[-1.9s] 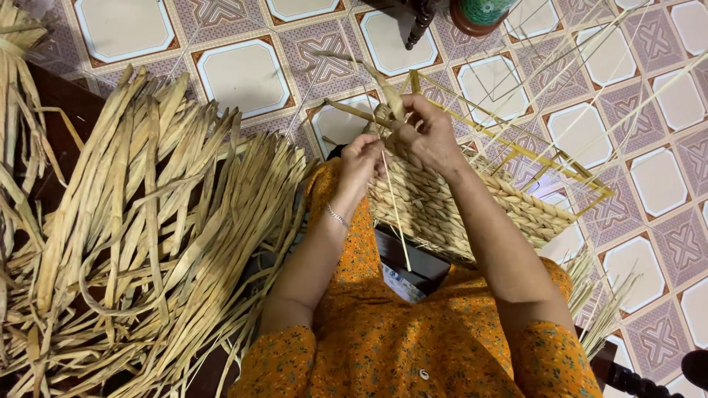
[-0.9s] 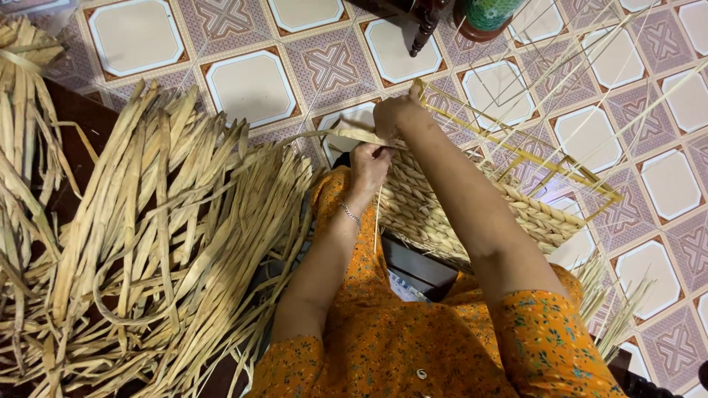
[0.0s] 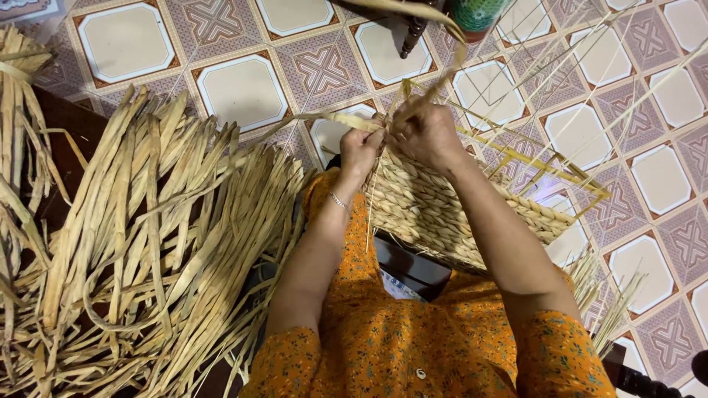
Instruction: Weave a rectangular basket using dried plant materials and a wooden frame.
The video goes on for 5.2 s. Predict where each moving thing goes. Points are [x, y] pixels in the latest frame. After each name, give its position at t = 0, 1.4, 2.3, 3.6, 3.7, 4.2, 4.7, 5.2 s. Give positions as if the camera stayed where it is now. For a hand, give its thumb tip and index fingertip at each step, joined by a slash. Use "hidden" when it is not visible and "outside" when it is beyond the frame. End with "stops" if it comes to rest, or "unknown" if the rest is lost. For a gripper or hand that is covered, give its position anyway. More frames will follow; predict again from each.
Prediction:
rectangular woven basket on a yellow frame: [470, 193] [480, 188] [479, 187] [484, 188] [483, 190] [487, 192] [481, 192] [480, 193]
dried plant strand: [456, 50] [396, 115] [472, 118] [435, 225] [418, 229] [419, 217] [440, 186] [482, 148]
dried plant strand: [304, 117] [277, 101] [286, 92] [464, 71] [457, 122] [499, 175] [495, 206] [456, 192]
left hand: [382, 132]/[382, 124] [378, 120]/[383, 130] [385, 121]/[385, 115] [407, 129]/[400, 129] [408, 137]/[401, 137] [416, 123]/[410, 124] [420, 132]/[433, 130] [434, 164]/[426, 150]
right hand: [400, 126]/[398, 126] [414, 127]/[422, 128] [455, 173]/[467, 165] [464, 194]/[455, 196] [442, 179]/[448, 157] [451, 159]/[445, 166] [438, 193]/[436, 191] [479, 154]/[489, 156]

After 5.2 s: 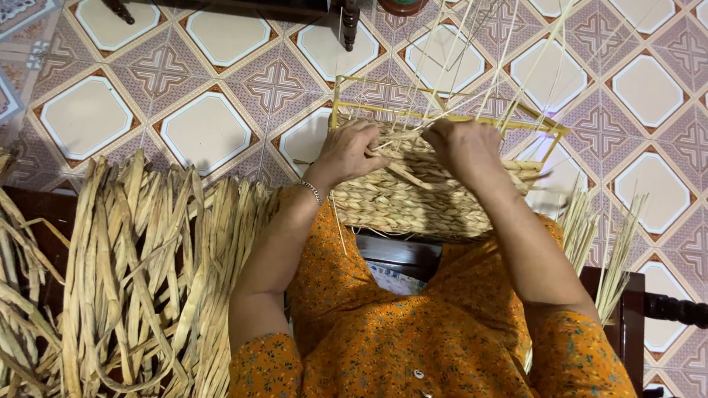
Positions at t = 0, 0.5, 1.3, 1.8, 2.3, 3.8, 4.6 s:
rectangular woven basket on a yellow frame: [437, 174] [434, 176] [438, 174] [431, 173] [431, 172] [426, 168] [416, 165]
dried plant strand: [426, 130] [444, 128] [427, 155] [431, 175] [425, 171] [433, 123] [429, 128]
dried plant strand: [415, 179] [432, 204] [410, 187] [432, 156] [466, 143] [424, 168] [422, 175]
left hand: [386, 158]/[374, 147] [368, 143]/[374, 132] [366, 129]/[367, 118] [372, 135]/[384, 135] [388, 151]/[381, 144] [384, 158]/[388, 146] [367, 129]/[371, 134]
right hand: [424, 136]/[435, 136] [433, 142]/[456, 152] [405, 152]/[411, 148] [423, 161]/[427, 161] [430, 140]/[443, 146] [434, 122]/[436, 119] [412, 134]/[427, 133]

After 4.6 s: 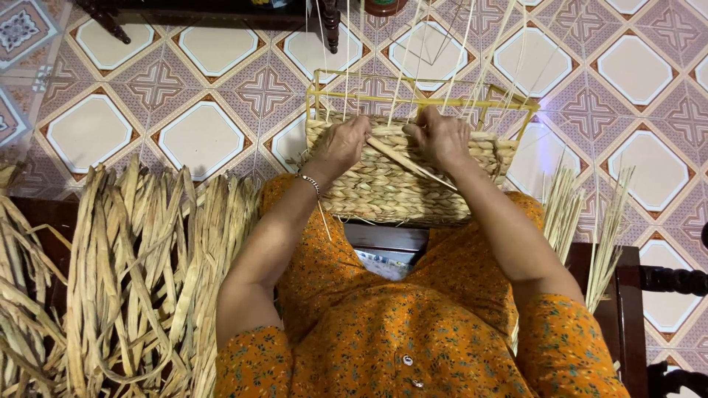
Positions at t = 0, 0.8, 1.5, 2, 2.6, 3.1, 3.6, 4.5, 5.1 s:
rectangular woven basket on a yellow frame: [412, 158] [413, 153] [412, 158] [407, 154] [407, 145] [416, 144] [400, 157] [407, 145] [402, 152]
dried plant strand: [423, 119] [434, 143] [429, 159] [411, 150] [426, 144] [432, 147] hidden hidden hidden
dried plant strand: [418, 168] [440, 136] [435, 134] [410, 137] [425, 127] [433, 129] hidden hidden hidden
long dried plant strand: hidden hidden hidden hidden [197, 182] [248, 147] [415, 132] [492, 134] [492, 129]
left hand: [360, 125]/[364, 130] [377, 126]/[385, 130] [385, 124]/[388, 124] [380, 118]/[379, 111] [222, 185]/[224, 185] [241, 174]/[243, 167] [388, 153]/[381, 145] [373, 125]/[374, 126] [380, 125]/[375, 127]
right hand: [405, 127]/[421, 125] [442, 141]/[448, 143] [439, 142]/[446, 147] [413, 143]/[430, 140] [440, 135]/[462, 138] [455, 135]/[473, 138] [440, 119]/[431, 116] [400, 124]/[405, 127] [393, 134]/[387, 134]

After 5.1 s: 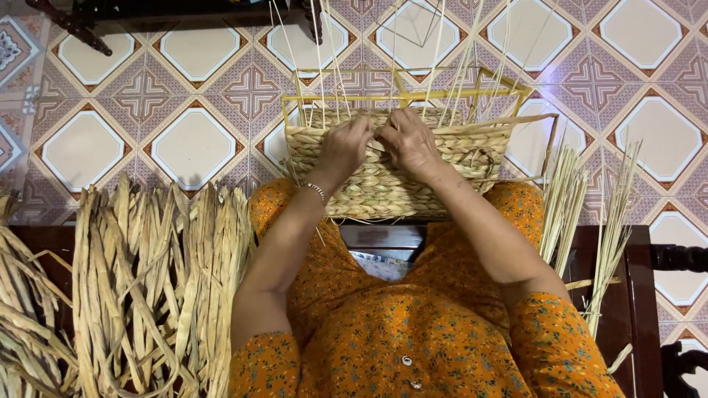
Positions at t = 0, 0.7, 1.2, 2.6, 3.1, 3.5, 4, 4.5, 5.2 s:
rectangular woven basket on a yellow frame: [396, 155] [397, 157] [392, 158] [388, 155] [385, 158] [381, 157] [382, 161] [376, 160] [382, 157]
long dried plant strand: [487, 125] [508, 130] [499, 125] [479, 146] [497, 67] [483, 69] [442, 122] [348, 144] [313, 114]
left hand: [370, 129]/[366, 131] [374, 135]/[390, 131] [393, 152]/[386, 142] [374, 124]/[388, 126] [385, 122]/[381, 119] [371, 130]/[376, 125] [382, 142]/[378, 151] [342, 83]/[351, 86] [377, 122]/[371, 133]
right hand: [385, 136]/[379, 138] [431, 123]/[444, 124] [411, 115]/[434, 109] [443, 156]/[450, 144] [471, 98]/[485, 85] [395, 122]/[390, 127] [401, 124]/[390, 119] [400, 121]/[395, 119] [421, 123]/[410, 124]

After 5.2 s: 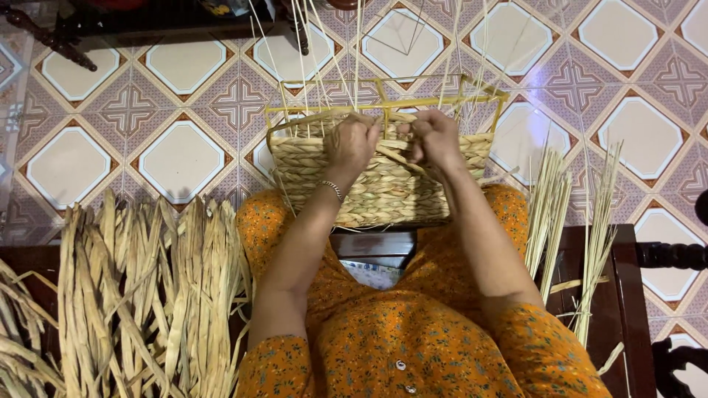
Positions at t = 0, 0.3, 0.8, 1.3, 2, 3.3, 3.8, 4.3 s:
long dried plant strand: [315, 116] [321, 115] [349, 109] [371, 136] [441, 153] [513, 157] [505, 155] [506, 152]
left hand: [379, 123]/[372, 135] [370, 115]/[369, 124] [338, 115]/[340, 114] [376, 132]/[375, 131] [376, 119]/[376, 121] [390, 120]/[377, 142] [384, 119]/[373, 122] [402, 124]/[401, 130]
right hand: [422, 124]/[411, 125] [416, 132]/[417, 138] [438, 133]/[431, 137] [403, 130]/[415, 121] [462, 145]/[461, 141] [591, 154]/[575, 163] [550, 155]/[520, 170] [435, 171]/[434, 166]

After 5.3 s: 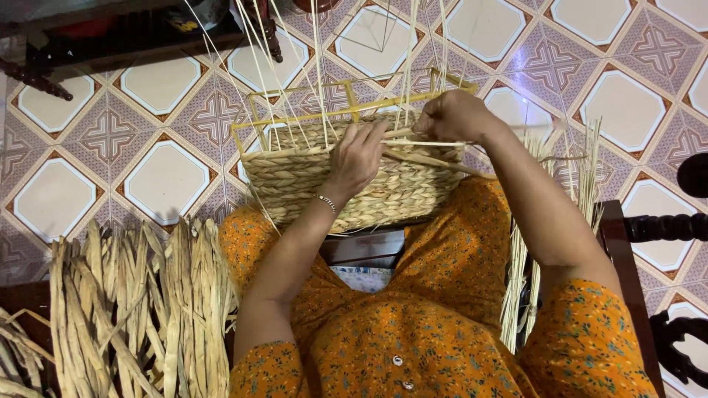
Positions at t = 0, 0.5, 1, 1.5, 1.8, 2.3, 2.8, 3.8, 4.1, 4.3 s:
long dried plant strand: [454, 166] [488, 176] [489, 173] [502, 116] [508, 114] [502, 134] [499, 148] [459, 185] [462, 171] [455, 167]
left hand: [381, 141]/[383, 126] [368, 140]/[370, 139] [372, 123]/[369, 110] [387, 147]/[400, 126] [408, 147]/[396, 140] [390, 140]/[387, 139] [385, 120]/[377, 97] [418, 159]/[406, 149] [398, 133]/[400, 128] [398, 136]/[399, 136]
right hand: [417, 131]/[423, 129] [386, 135]/[405, 132] [403, 158]/[414, 141] [424, 113]/[431, 111] [437, 116]/[451, 118] [411, 130]/[429, 126] [413, 144]/[427, 131] [422, 135]/[431, 126] [425, 134]/[432, 134] [413, 127]/[432, 129]

